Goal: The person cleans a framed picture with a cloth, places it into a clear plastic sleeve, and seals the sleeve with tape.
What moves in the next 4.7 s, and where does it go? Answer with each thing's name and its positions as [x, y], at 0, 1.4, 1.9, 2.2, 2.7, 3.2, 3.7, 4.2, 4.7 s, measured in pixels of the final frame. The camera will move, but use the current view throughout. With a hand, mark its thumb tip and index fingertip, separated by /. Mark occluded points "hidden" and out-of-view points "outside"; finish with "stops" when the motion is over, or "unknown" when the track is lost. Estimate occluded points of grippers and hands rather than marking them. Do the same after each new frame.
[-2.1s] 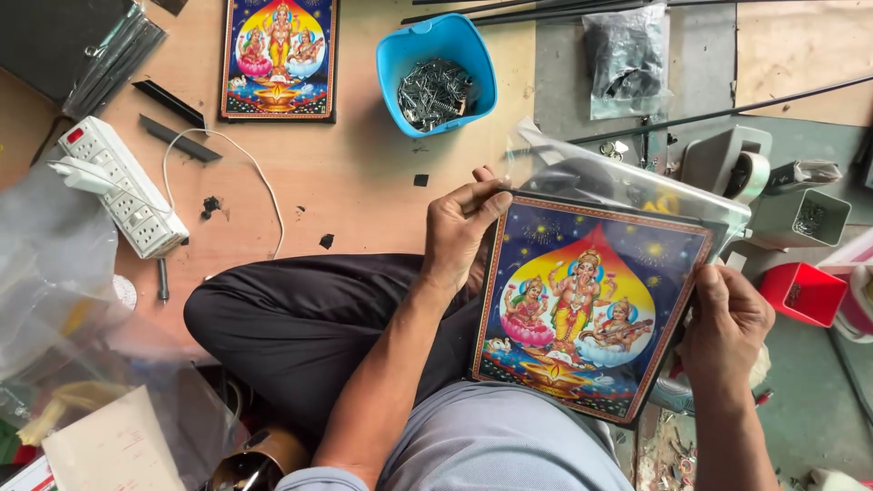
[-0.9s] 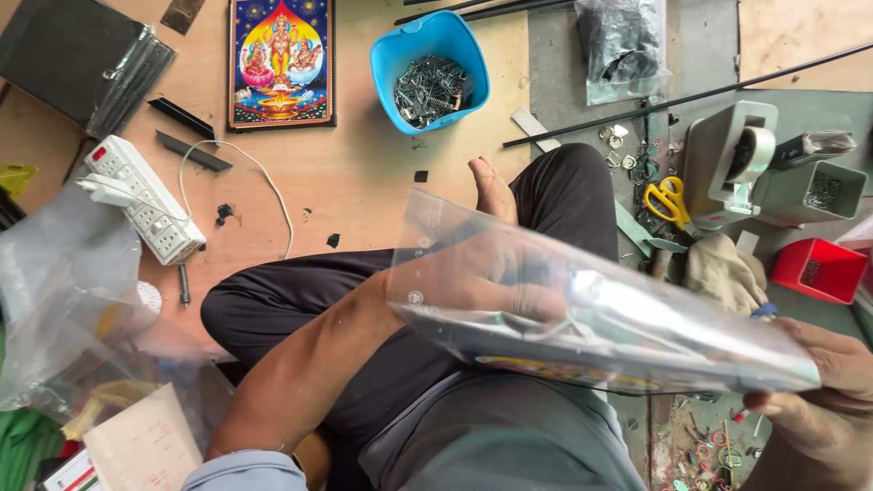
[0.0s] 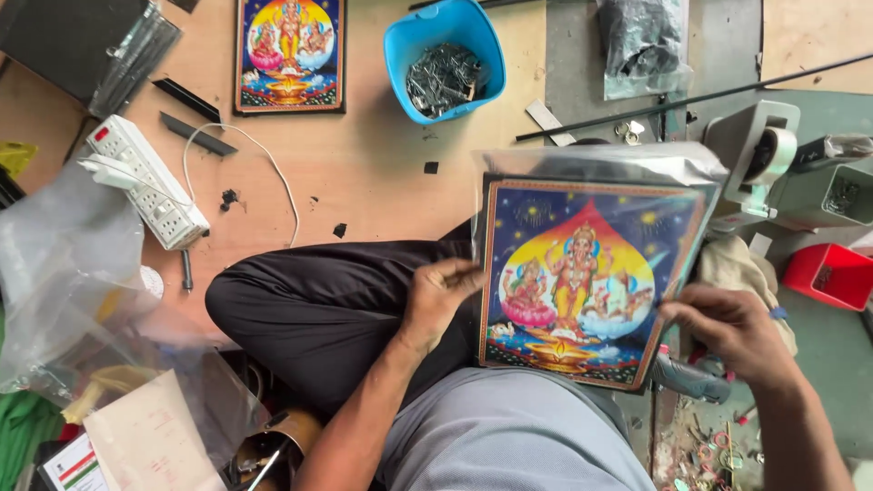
framed deity picture: [580, 280] [576, 183] [583, 177] [582, 177] [657, 153] [524, 211] [566, 224] [579, 238] [610, 222]
clear plastic sleeve: [587, 259] [571, 201] [575, 196] [574, 195] [638, 184] [524, 211] [566, 224] [579, 238] [610, 222]
left hand: [480, 277]/[483, 267] [498, 264]/[489, 283] [461, 227]/[459, 237] [462, 230]/[459, 245] [576, 80]/[545, 80] [589, 116]/[566, 79] [560, 175]/[521, 160] [535, 223]/[510, 129] [565, 213]/[561, 197]
right hand: [668, 313]/[665, 317] [625, 312]/[612, 329] [622, 325]/[618, 333] [637, 238]/[625, 245] [630, 224]/[612, 246] [649, 167]/[634, 157] [584, 242]/[597, 206] [601, 190]/[618, 200] [651, 199]/[681, 197]

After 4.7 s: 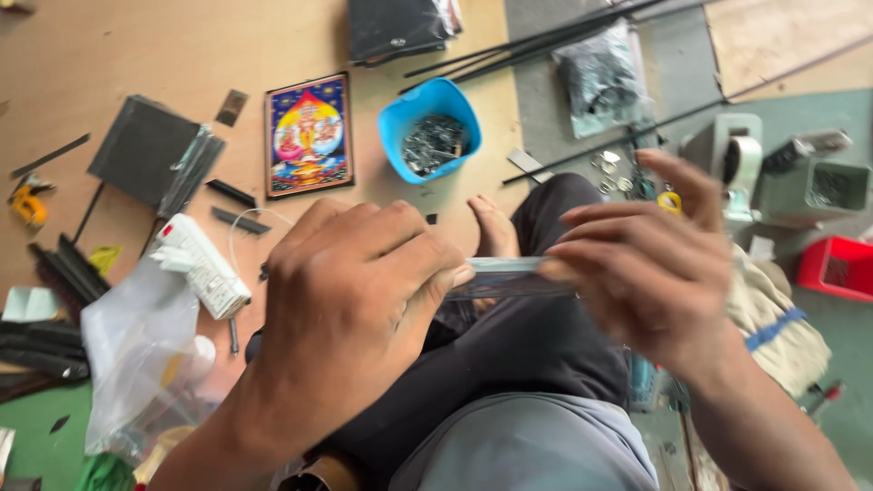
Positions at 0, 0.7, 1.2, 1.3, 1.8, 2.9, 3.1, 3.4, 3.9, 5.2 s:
framed deity picture: [505, 277] [536, 254] [514, 305] [512, 307] [513, 318] [457, 318] [469, 316] [487, 309] [501, 309] [525, 312]
clear plastic sleeve: [505, 277] [536, 254] [515, 301] [512, 304] [513, 314] [457, 318] [469, 316] [487, 309] [501, 309] [525, 312]
left hand: [458, 275]/[446, 264] [383, 228]/[374, 214] [366, 301]/[356, 292] [367, 305]/[359, 297] [376, 314]/[371, 310] [376, 336]/[359, 318] [400, 339]/[387, 318] [397, 332]/[392, 314] [350, 294]/[350, 294] [491, 175]/[507, 185]
right hand: [549, 254]/[571, 251] [731, 239]/[715, 236] [680, 303]/[670, 311] [680, 299]/[669, 310] [683, 292]/[686, 301] [519, 308]/[524, 295] [522, 309]/[529, 295] [528, 307]/[535, 290] [627, 331]/[637, 314] [777, 263]/[775, 274]

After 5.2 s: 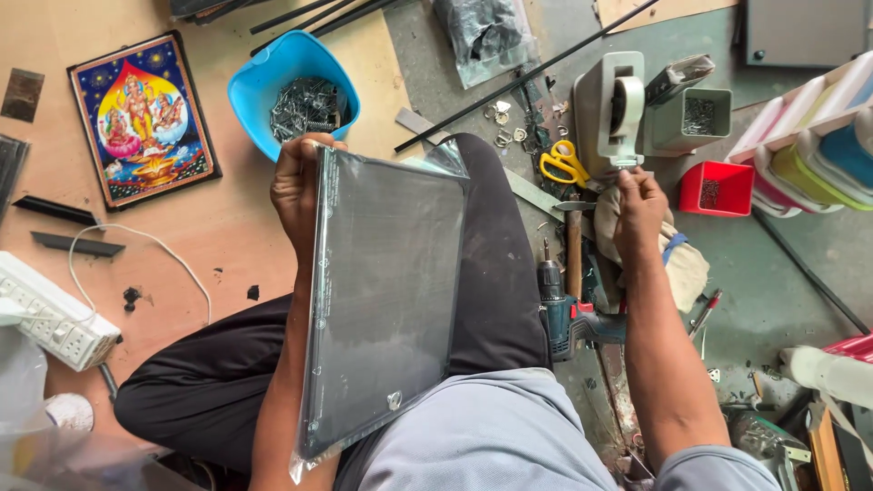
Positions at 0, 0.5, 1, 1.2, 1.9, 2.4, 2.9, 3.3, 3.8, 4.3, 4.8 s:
framed deity picture: [386, 289] [369, 298] [369, 314] [371, 314] [364, 316] [370, 289] [381, 241] [380, 231] [386, 212] [359, 227] [359, 222]
clear plastic sleeve: [386, 289] [369, 298] [369, 314] [371, 314] [364, 316] [370, 289] [381, 241] [380, 231] [386, 212] [359, 227] [359, 222]
left hand: [307, 144]/[332, 151] [325, 142]/[342, 150] [370, 141]/[385, 139] [371, 140]/[387, 139] [357, 148]/[372, 146] [290, 121]/[308, 119] [301, 67]/[316, 69] [304, 57]/[317, 59] [336, 53]/[338, 45] [345, 53]/[353, 45] [337, 66]/[345, 59]
right hand: [626, 171]/[626, 181] [526, 183]/[520, 195] [379, 208]/[399, 230] [382, 203]/[400, 224] [374, 213]/[408, 233] [610, 144]/[609, 145] [633, 129]/[623, 143] [614, 178]/[623, 179] [456, 267]/[449, 268] [343, 371]/[358, 387] [362, 365]/[379, 379]

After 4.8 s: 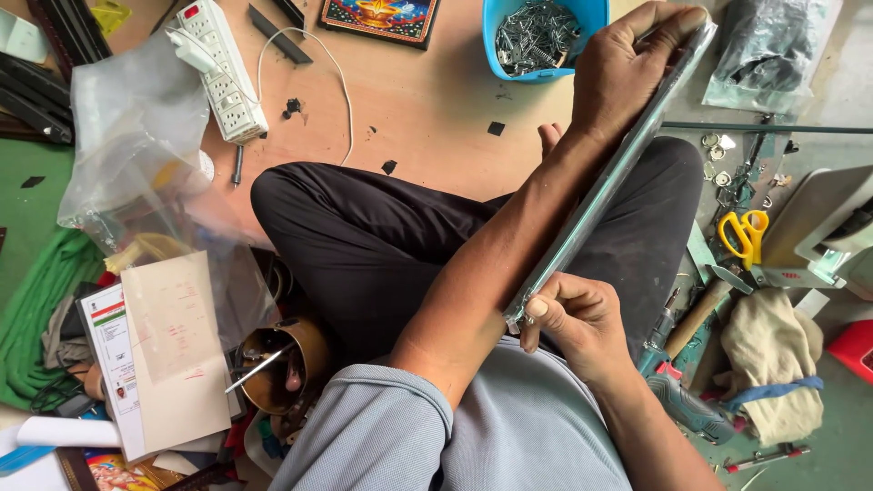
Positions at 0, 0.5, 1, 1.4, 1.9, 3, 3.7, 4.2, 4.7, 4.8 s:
framed deity picture: [611, 177] [599, 218] [726, 263] [576, 295] [634, 260] [654, 298] [578, 284] [499, 276] [569, 313] [585, 312]
clear plastic sleeve: [611, 177] [599, 218] [725, 252] [578, 288] [635, 255] [654, 298] [571, 278] [477, 266] [547, 295] [564, 294]
left hand: [696, 21]/[696, 20] [690, 21]/[687, 17] outside [790, 100]/[724, 125] [721, 320]/[832, 197] [750, 295]/[771, 252] [708, 309]/[681, 303] [641, 379]/[636, 371] [661, 414]/[702, 376] [685, 419]/[718, 389]
right hand: [533, 300]/[534, 322] [528, 321]/[560, 334] [659, 309]/[696, 272] [639, 311]/[634, 291] [616, 300]/[616, 293] [722, 287]/[718, 281] [736, 313]/[707, 305] [613, 409]/[642, 395] [659, 409]/[674, 374] [698, 428]/[688, 379]

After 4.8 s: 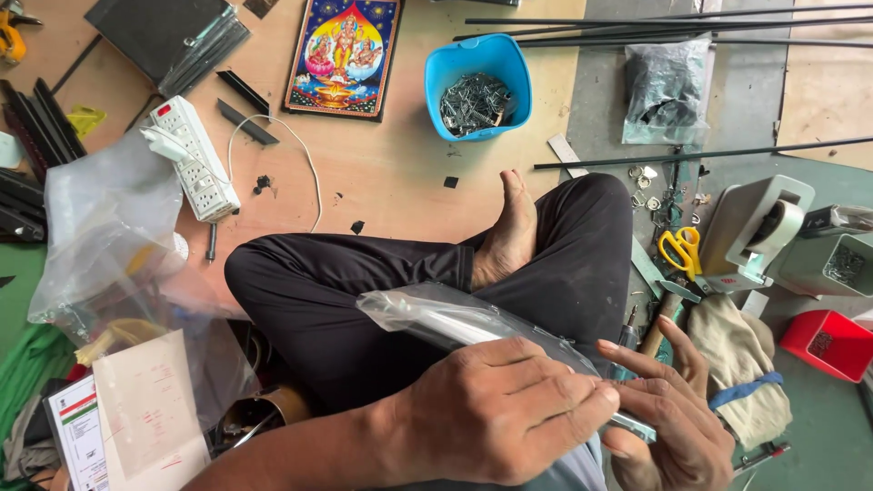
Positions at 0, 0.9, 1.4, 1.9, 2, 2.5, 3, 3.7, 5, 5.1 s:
framed deity picture: [498, 338] [478, 347] [466, 350] [457, 339] [451, 332] [452, 332] [437, 337] [445, 343] [517, 300] [532, 303]
clear plastic sleeve: [477, 325] [473, 345] [460, 348] [451, 339] [445, 332] [447, 332] [432, 336] [440, 343] [510, 288] [522, 288]
left hand: [583, 421]/[603, 389] [519, 456]/[556, 449] [510, 462]/[537, 455] [508, 428]/[507, 440] [507, 423]/[500, 437] [508, 444]/[503, 449] [501, 422]/[503, 425] [500, 415]/[492, 414] [424, 187]/[416, 185] [405, 178]/[398, 144]
right hand: [602, 430]/[603, 388] [767, 262]/[760, 264] [742, 291]/[744, 295] [687, 316]/[686, 300] [658, 320]/[650, 321] [523, 434]/[517, 434] [514, 431]/[531, 418] [534, 439]/[568, 412] [604, 365]/[616, 347] [617, 368]/[626, 350]

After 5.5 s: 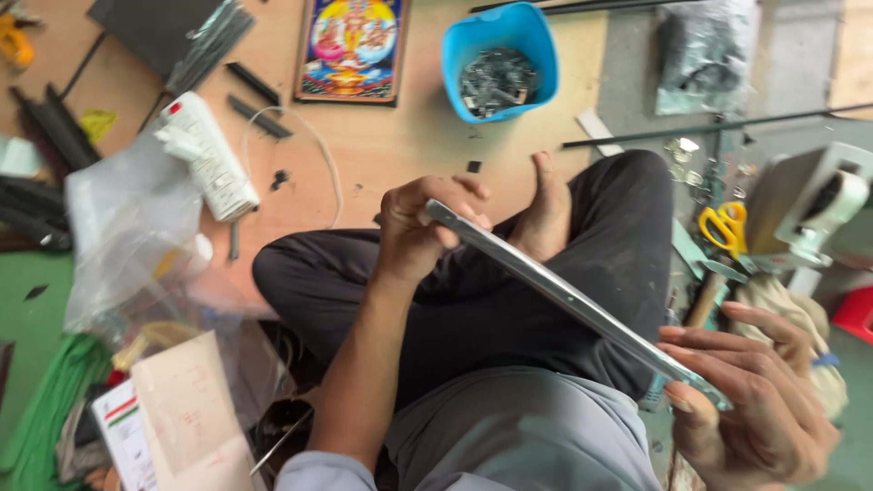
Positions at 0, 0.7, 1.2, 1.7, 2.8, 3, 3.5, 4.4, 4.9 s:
framed deity picture: [573, 303] [577, 309] [535, 281] [563, 297] [559, 297] [561, 297] [560, 292] [560, 303] [558, 300]
clear plastic sleeve: [573, 303] [573, 308] [532, 280] [559, 296] [555, 295] [557, 295] [556, 291] [560, 303] [558, 300]
left hand: [451, 240]/[467, 218] [538, 188]/[556, 201] [519, 141]/[536, 158] [524, 175]/[562, 176] [542, 154]/[572, 173] [546, 157]/[573, 174] [542, 164]/[572, 169] [580, 153]/[594, 187] [578, 164]/[603, 186]
right hand: [664, 365]/[679, 349] [818, 251]/[828, 242] [823, 232]/[811, 235] [858, 233]/[845, 235] [811, 274]/[803, 277] [817, 276]/[810, 276] [820, 286]/[829, 294] [579, 227]/[588, 242] [586, 242]/[604, 266]

